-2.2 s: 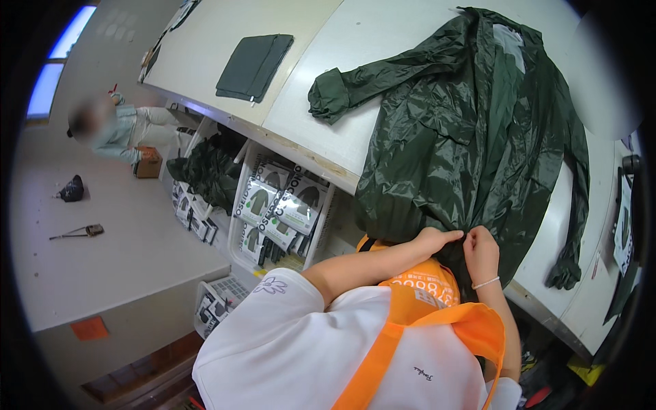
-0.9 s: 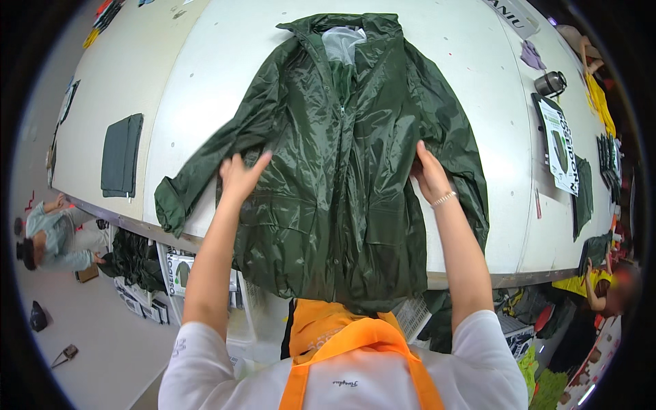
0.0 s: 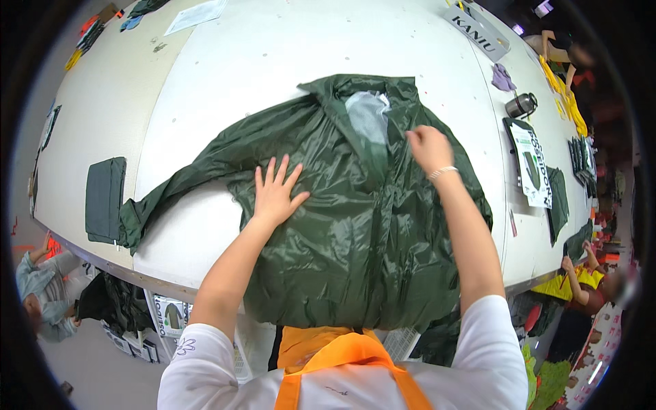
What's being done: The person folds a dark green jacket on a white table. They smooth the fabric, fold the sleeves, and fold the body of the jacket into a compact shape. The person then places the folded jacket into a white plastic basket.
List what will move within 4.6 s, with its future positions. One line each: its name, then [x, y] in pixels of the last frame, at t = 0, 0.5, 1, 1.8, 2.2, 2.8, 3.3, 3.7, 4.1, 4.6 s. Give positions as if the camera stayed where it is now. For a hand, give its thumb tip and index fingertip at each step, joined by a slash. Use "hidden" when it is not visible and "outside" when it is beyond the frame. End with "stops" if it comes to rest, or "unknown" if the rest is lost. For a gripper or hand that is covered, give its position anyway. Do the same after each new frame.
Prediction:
dark green rain jacket: [364, 210] [357, 198] [365, 189] [361, 192] [358, 192] [363, 188] [356, 190] stops
left hand: [305, 194]/[298, 164] [305, 94]/[294, 105] [365, 106]/[353, 79] [346, 155]/[344, 133] [349, 151]/[344, 131] [344, 144]/[337, 129] [354, 114]/[340, 118] [354, 112]/[352, 119] [355, 111]/[353, 119] [351, 108]/[350, 115]
right hand: [412, 135]/[423, 137] [384, 119]/[391, 104] [407, 109]/[415, 90] [379, 201]/[376, 198] [377, 236]/[375, 235] [371, 109]/[373, 98] [363, 119]/[363, 115] [360, 118]/[360, 115] [360, 119]/[358, 116] [363, 113]/[359, 108]

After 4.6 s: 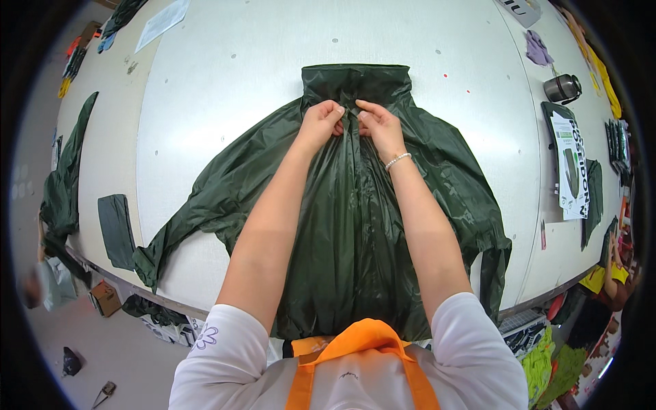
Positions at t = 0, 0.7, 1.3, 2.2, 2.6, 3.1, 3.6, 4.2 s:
dark green rain jacket: [354, 210] [354, 205] [349, 213] [349, 206] [351, 215] [352, 224] [354, 230] [363, 219]
left hand: [343, 107]/[342, 116] [349, 180]/[334, 186] [343, 189]/[346, 198] [338, 183]/[342, 191] [347, 191]/[345, 189] [353, 267]/[345, 276] [342, 279]/[339, 271] [276, 267]/[260, 246]
right hand: [360, 113]/[354, 105] [364, 208]/[367, 202] [348, 206]/[356, 202] [346, 199]/[352, 195] [351, 196]/[358, 193] [365, 278]/[368, 272] [353, 281]/[357, 277] [440, 264]/[464, 250]

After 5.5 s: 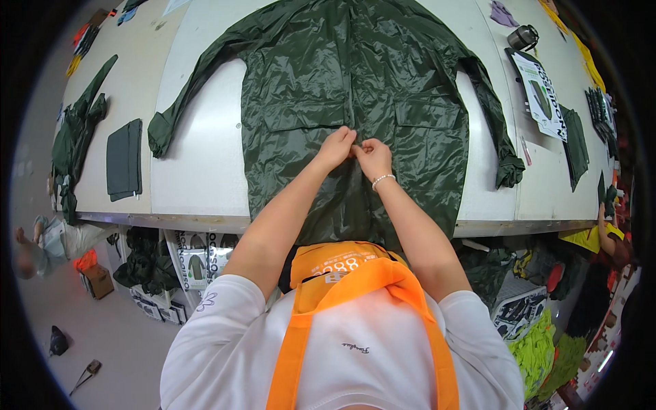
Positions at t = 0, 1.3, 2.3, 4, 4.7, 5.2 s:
dark green rain jacket: [352, 97] [360, 110] [351, 128] [335, 115] [338, 119] [322, 112]
small pink thread snips: [526, 153] [526, 153] [524, 148] [337, 109] [324, 142] [327, 129]
left hand: [355, 131]/[352, 140] [355, 208]/[348, 220] [338, 241]/[332, 213] [316, 148]/[318, 141] [313, 130]/[311, 128] [273, 147]/[272, 149]
right hand: [354, 147]/[362, 148] [357, 222]/[361, 221] [522, 151]/[523, 150] [328, 122]/[334, 125] [329, 152]/[336, 148] [327, 136]/[340, 124]

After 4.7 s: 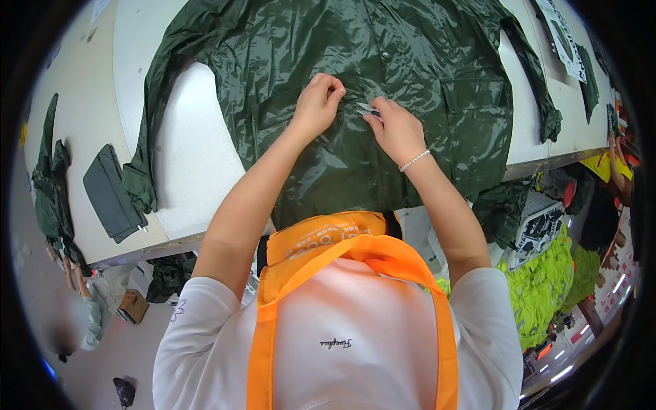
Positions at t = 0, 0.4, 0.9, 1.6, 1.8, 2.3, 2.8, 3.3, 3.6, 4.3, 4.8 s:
dark green rain jacket: [369, 72] [354, 69] [357, 61] [338, 139] [336, 141] [342, 136] [354, 129] [344, 154] [344, 157] [348, 149] [345, 142]
small pink thread snips: [371, 111] [374, 99] [343, 169] [291, 289] [272, 328] [317, 296] [294, 332] [298, 347] [299, 347] [301, 346] [302, 328]
left hand: [341, 91]/[337, 89] [303, 130]/[302, 133] [146, 191]/[135, 201] [295, 265]/[280, 261] [270, 217]/[270, 193] [247, 209]/[262, 191] [270, 198]/[274, 183] [300, 253]/[277, 197] [300, 259]/[272, 199] [284, 219]/[294, 216] [298, 216]/[303, 209]
right hand: [370, 116]/[378, 109] [367, 99]/[378, 80] [427, 97]/[418, 84] [302, 215]/[301, 181] [291, 242]/[275, 206] [329, 192]/[326, 180] [307, 228]/[299, 214] [315, 203]/[298, 194] [408, 170]/[404, 157] [309, 240]/[318, 230] [316, 218]/[320, 215]

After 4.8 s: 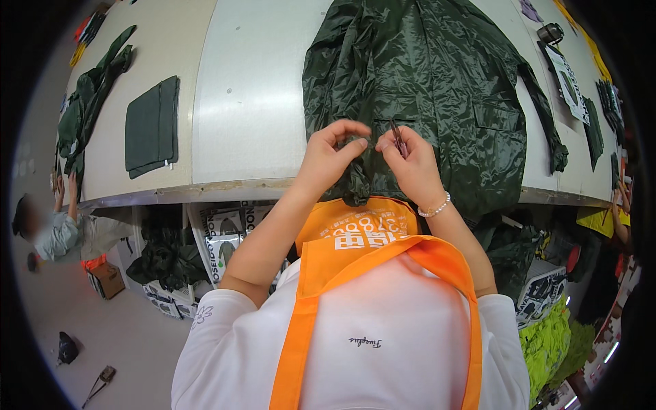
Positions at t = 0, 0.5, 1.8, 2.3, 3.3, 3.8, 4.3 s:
dark green rain jacket: [415, 90] [415, 87] [415, 93] [422, 88] [425, 84] [429, 83] [441, 79]
small pink thread snips: [399, 141] [406, 139] [406, 119] [405, 112] [459, 118] [449, 142] [455, 149]
left hand: [364, 142]/[369, 139] [356, 140]/[355, 139] [290, 202]/[283, 195] [380, 148]/[376, 103] [367, 139]/[355, 132] [348, 123]/[322, 102] [381, 143]/[366, 99]
right hand: [381, 145]/[383, 146] [386, 139]/[392, 134] [390, 115]/[395, 115] [392, 114]/[397, 115] [426, 122]/[438, 118] [424, 148]/[435, 150] [416, 148]/[434, 143]

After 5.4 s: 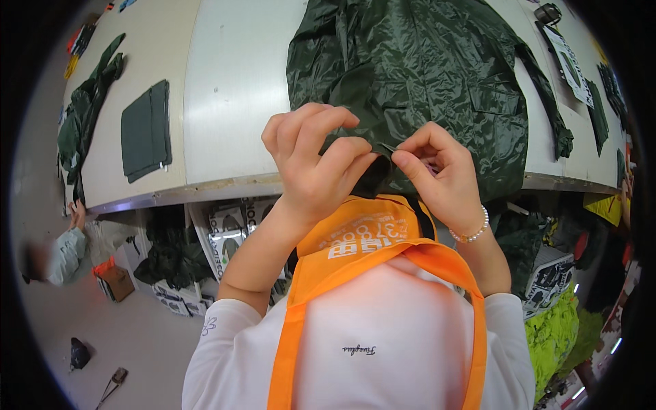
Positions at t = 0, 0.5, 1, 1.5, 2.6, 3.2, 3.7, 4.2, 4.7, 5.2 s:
dark green rain jacket: [410, 72] [435, 81] [440, 85] [434, 79] [425, 81] [428, 77] [410, 70] [435, 70] stops
small pink thread snips: [412, 158] [489, 149] [499, 168] [500, 100] [465, 91] [510, 94] [530, 98] [503, 106] [508, 107] [519, 109]
left hand: [362, 151]/[358, 149] [233, 163]/[225, 148] [464, 143]/[454, 116] [465, 139]/[453, 114] [455, 78]/[448, 87] [451, 78]/[446, 86] [443, 80]/[436, 86] [495, 106]/[497, 97] [504, 106]/[502, 103] [503, 105]/[501, 103]
right hand: [396, 158]/[407, 155] [483, 143]/[480, 137] [499, 168]/[494, 160] [502, 100]/[500, 95] [468, 97]/[469, 90] [501, 95]/[501, 85] [525, 97]/[522, 96] [502, 108]/[503, 106] [504, 105]/[503, 107] [519, 111]/[518, 108]

